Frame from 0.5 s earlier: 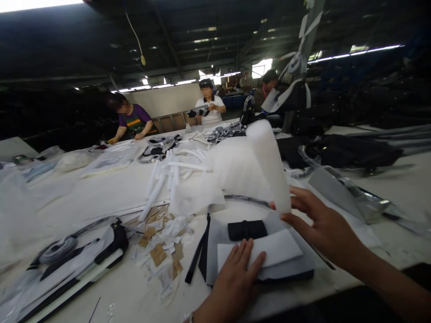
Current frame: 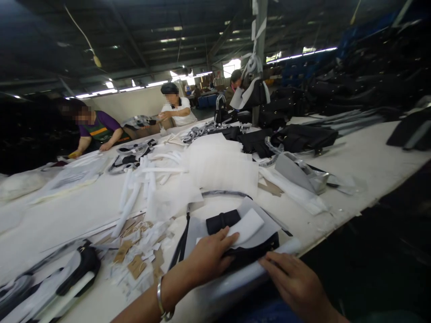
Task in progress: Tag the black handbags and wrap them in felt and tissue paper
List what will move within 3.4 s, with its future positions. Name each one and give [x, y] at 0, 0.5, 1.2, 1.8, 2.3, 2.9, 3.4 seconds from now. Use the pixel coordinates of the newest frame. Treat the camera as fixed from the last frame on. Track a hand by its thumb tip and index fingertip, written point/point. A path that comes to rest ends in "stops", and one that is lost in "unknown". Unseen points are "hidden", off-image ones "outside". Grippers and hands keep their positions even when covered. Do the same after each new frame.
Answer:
black handbag with felt and foam wrapping: [229, 238] [227, 237] [223, 241] [226, 240] [221, 233] [207, 216] [202, 213]
left hand: [230, 258]/[239, 234] [224, 264]/[238, 237] [246, 247]/[252, 229] [241, 249]/[256, 234] [237, 250]/[244, 231] [212, 224]/[219, 203] [205, 220]/[212, 199]
right hand: [278, 267]/[261, 261] [266, 268]/[250, 260] [269, 244]/[254, 237] [274, 242]/[266, 233] [267, 234]/[256, 222] [298, 191]/[295, 189] [286, 203]/[285, 208]

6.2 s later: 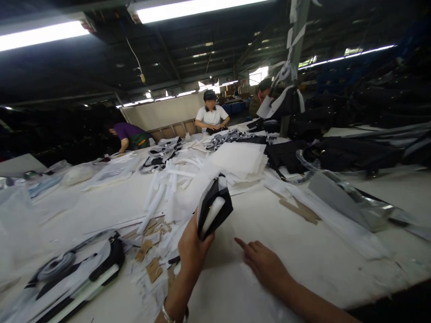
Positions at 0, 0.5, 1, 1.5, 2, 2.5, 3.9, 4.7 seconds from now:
black handbag with felt and foam wrapping: [209, 214] [213, 215] [222, 235] [230, 251] [231, 255] [229, 252] stops
long tissue paper strip: [251, 274] [265, 281] [273, 295] [257, 254] [247, 228] [240, 210] [257, 250] [237, 216]
left hand: [207, 230]/[197, 209] [209, 231]/[200, 209] [228, 246]/[243, 227] [254, 265]/[262, 251] [257, 265]/[262, 254] [256, 270]/[262, 254] [256, 272]/[259, 250] [257, 267]/[260, 251]
right hand: [247, 260]/[237, 238] [243, 250]/[241, 231] [275, 254]/[266, 250] [257, 217]/[250, 213] [236, 212]/[238, 207] [238, 209]/[240, 208] [246, 242]/[240, 236] [238, 202]/[237, 206]

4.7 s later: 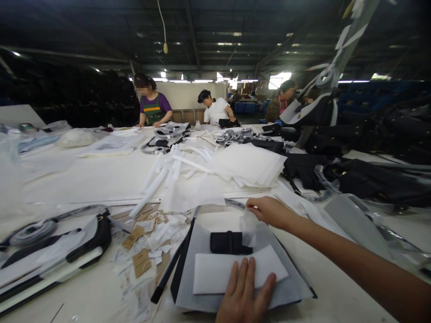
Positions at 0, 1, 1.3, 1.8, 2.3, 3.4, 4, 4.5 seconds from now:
long tissue paper strip: [249, 224] [262, 247] [260, 249] [266, 257] [265, 256] outside outside outside
left hand: [268, 292]/[276, 275] [266, 294]/[277, 275] [262, 292]/[274, 274] [258, 291]/[271, 272] [270, 304]/[279, 287] [267, 308]/[280, 291] [266, 306]/[282, 291] [268, 309]/[283, 294]
right hand: [251, 209]/[248, 212] [265, 240]/[255, 242] [273, 265]/[264, 268] [289, 300]/[271, 290] [278, 277]/[265, 273] outside outside outside

